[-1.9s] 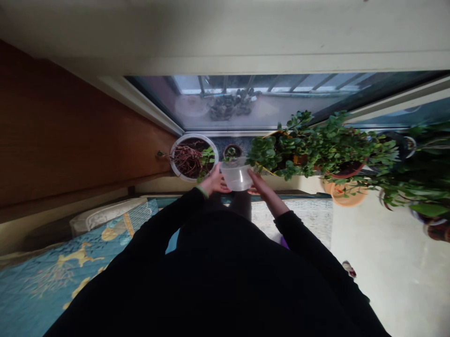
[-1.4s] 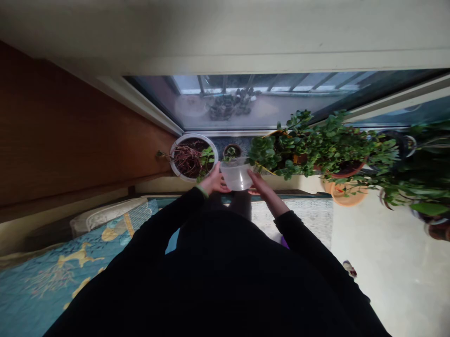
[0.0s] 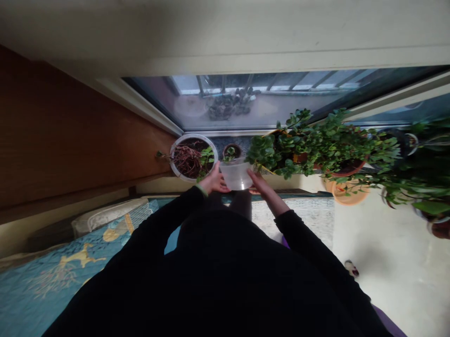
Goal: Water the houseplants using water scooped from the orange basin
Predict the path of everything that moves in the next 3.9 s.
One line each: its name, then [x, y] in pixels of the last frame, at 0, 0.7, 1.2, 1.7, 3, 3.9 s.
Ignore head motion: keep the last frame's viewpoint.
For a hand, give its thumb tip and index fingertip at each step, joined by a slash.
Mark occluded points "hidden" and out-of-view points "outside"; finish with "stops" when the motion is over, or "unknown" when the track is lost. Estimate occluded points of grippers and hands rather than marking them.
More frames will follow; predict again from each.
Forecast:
clear plastic bowl: [236, 174] [236, 175] [237, 178] [224, 186] outside outside
left hand: [215, 161]/[230, 175] [217, 162]/[231, 175] [224, 176]/[227, 175] [208, 189]/[213, 170] outside outside
right hand: [245, 169]/[246, 173] [245, 169]/[246, 173] [247, 187]/[244, 182] [240, 194]/[237, 174] outside outside

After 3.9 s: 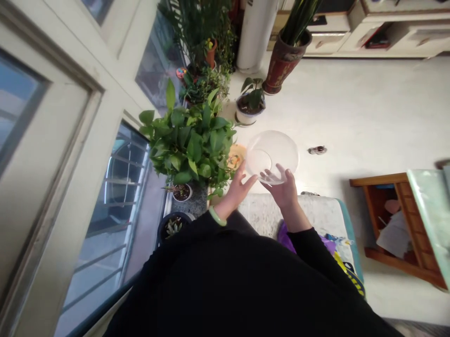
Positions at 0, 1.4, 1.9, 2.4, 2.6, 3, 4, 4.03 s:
clear plastic bowl: [271, 158] [242, 157] [238, 165] [239, 163] [240, 162] [248, 148] [271, 99] [271, 98]
left hand: [259, 174]/[248, 159] [237, 159]/[235, 163] [232, 167]/[231, 167] [233, 166]/[232, 167] [235, 165]/[234, 165] [244, 152]/[240, 153] [272, 105]/[255, 115] [274, 104]/[255, 115]
right hand: [283, 168]/[276, 166] [248, 152]/[244, 153] [239, 157]/[239, 159] [243, 161]/[242, 161] [244, 161]/[244, 161] [254, 146]/[252, 146] [281, 98]/[268, 102] [281, 97]/[268, 102]

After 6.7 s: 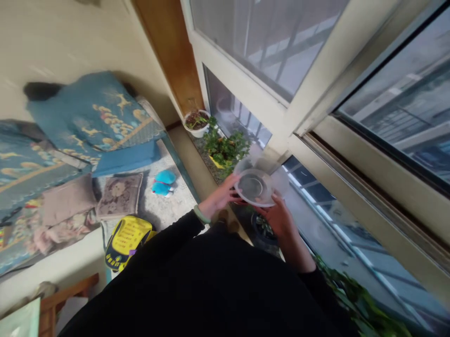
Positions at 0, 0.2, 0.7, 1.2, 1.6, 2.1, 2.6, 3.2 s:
clear plastic bowl: [259, 181] [250, 175] [229, 145] [211, 125] [191, 124] [198, 130] [202, 133] [204, 132]
left hand: [240, 175]/[240, 172] [233, 171]/[234, 170] [210, 141]/[214, 144] [191, 122]/[198, 126] [175, 119]/[183, 123] [186, 122]/[192, 131] [194, 124]/[201, 125] [190, 118]/[198, 122]
right hand: [267, 193]/[267, 188] [260, 186]/[260, 182] [233, 152]/[236, 153] [215, 129]/[220, 132] [193, 126]/[200, 130] [197, 133]/[203, 136] [201, 135]/[209, 141] [204, 133]/[211, 137]

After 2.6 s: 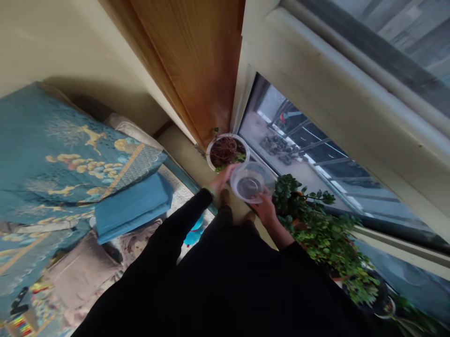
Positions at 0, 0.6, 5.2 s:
clear plastic bowl: [251, 183] [251, 176] [229, 182]
left hand: [233, 166]/[241, 165] [225, 159]/[231, 155] [191, 148]/[195, 142]
right hand: [258, 193]/[262, 190] [256, 183]/[262, 182] [234, 190]/[239, 187]

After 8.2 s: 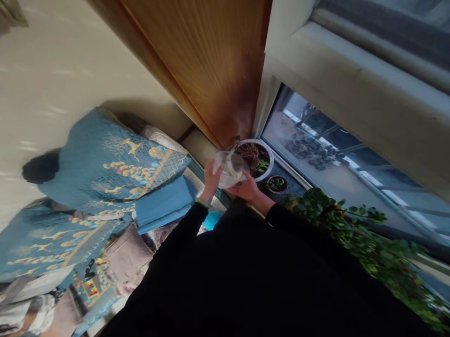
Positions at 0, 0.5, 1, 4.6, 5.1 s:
right hand: [240, 171]/[230, 175] [241, 171]/[230, 175] [241, 171]/[230, 175] [244, 161]/[234, 174] [243, 167]/[232, 176]

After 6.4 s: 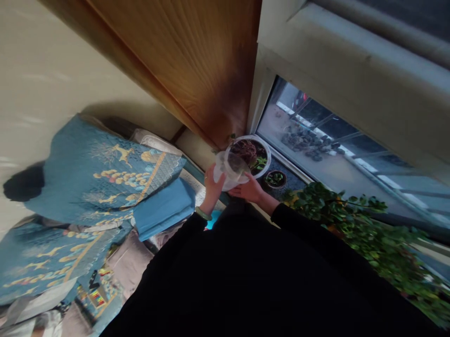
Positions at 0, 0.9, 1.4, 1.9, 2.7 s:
clear plastic bowl: [233, 168] [233, 169] [226, 176] [255, 194] [287, 182]
right hand: [241, 174]/[230, 179] [243, 171]/[231, 178] [238, 179]/[233, 177] [277, 195]/[267, 185] [294, 188]/[300, 182]

